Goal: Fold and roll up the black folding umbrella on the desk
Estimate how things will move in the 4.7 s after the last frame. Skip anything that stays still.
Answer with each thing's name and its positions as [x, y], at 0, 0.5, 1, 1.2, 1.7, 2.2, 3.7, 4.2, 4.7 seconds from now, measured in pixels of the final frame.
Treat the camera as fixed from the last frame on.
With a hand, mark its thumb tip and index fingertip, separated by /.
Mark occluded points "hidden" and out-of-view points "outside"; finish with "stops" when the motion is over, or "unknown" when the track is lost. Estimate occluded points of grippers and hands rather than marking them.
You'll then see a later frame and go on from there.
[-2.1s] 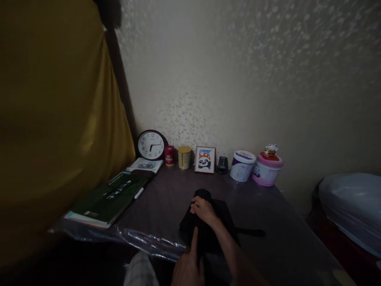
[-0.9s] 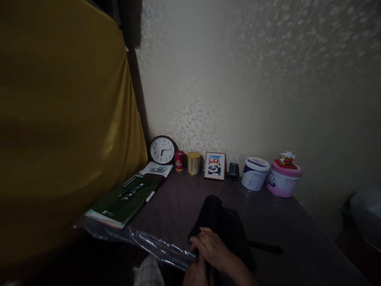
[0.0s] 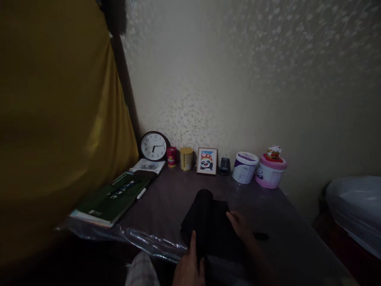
black folding umbrella: [206, 224] [205, 224] [201, 225] [201, 225] [201, 225] [202, 224] [234, 225] [212, 227] [212, 230]
left hand: [200, 257]/[192, 231] [200, 257]/[192, 232] [199, 258]/[191, 232] [199, 258]/[190, 233] [198, 258]/[193, 228] [199, 255]/[192, 230] [205, 241]/[204, 224] [197, 242]/[197, 236] [198, 253]/[192, 238]
right hand: [227, 212]/[226, 219] [218, 199]/[215, 201] [197, 197]/[198, 194] [197, 198]/[197, 195] [194, 204]/[190, 204] [201, 202]/[196, 199] unknown

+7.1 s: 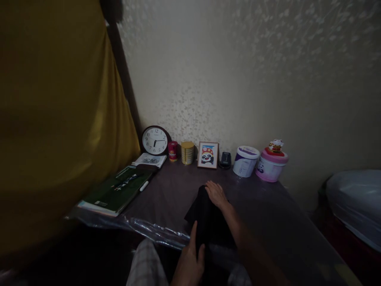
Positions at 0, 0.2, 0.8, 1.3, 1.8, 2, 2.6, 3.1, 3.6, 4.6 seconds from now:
right hand: [207, 187]/[205, 184] [203, 194]/[200, 190] [198, 213]/[193, 212] [206, 194]/[203, 191] [231, 205]/[228, 209] [231, 204]/[229, 208] [215, 195]/[211, 195] [201, 194]/[200, 191] [198, 202]/[193, 200] [196, 217]/[189, 216]

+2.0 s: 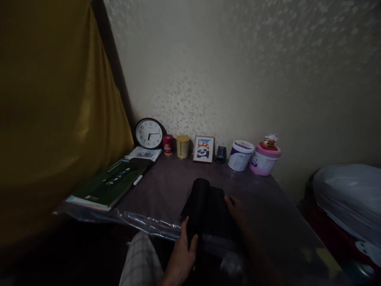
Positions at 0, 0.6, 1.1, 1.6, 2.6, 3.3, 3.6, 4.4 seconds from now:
left hand: [195, 231]/[187, 216] [196, 232]/[187, 217] [195, 233]/[187, 217] [195, 234]/[187, 210] [193, 234]/[185, 217] [200, 237]/[182, 213] [196, 233]/[180, 217] [196, 232]/[184, 216]
right hand: [225, 196]/[223, 200] [210, 187]/[206, 188] [196, 187]/[195, 184] [192, 194]/[188, 193] [190, 209]/[184, 209] [186, 219]/[184, 203] [187, 218]/[185, 200] [223, 203]/[221, 197]

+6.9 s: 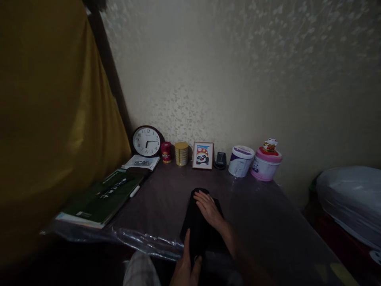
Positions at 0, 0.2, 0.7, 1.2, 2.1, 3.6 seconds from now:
right hand: [198, 203]/[193, 198] [201, 191]/[199, 185] [196, 234]/[186, 235] [226, 211]/[223, 212] [211, 200]/[207, 199] [195, 230]/[188, 229]

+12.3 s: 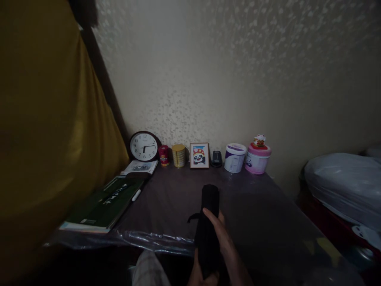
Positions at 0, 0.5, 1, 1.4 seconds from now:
black folding umbrella: [208, 228] [207, 226] [205, 224] [203, 220]
left hand: [217, 267]/[200, 242] [215, 264]/[196, 241] [211, 255]/[189, 225] [202, 247]/[193, 218]
right hand: [209, 217]/[211, 207] [208, 212]/[209, 208] [206, 211]/[208, 205] [202, 208]/[212, 194]

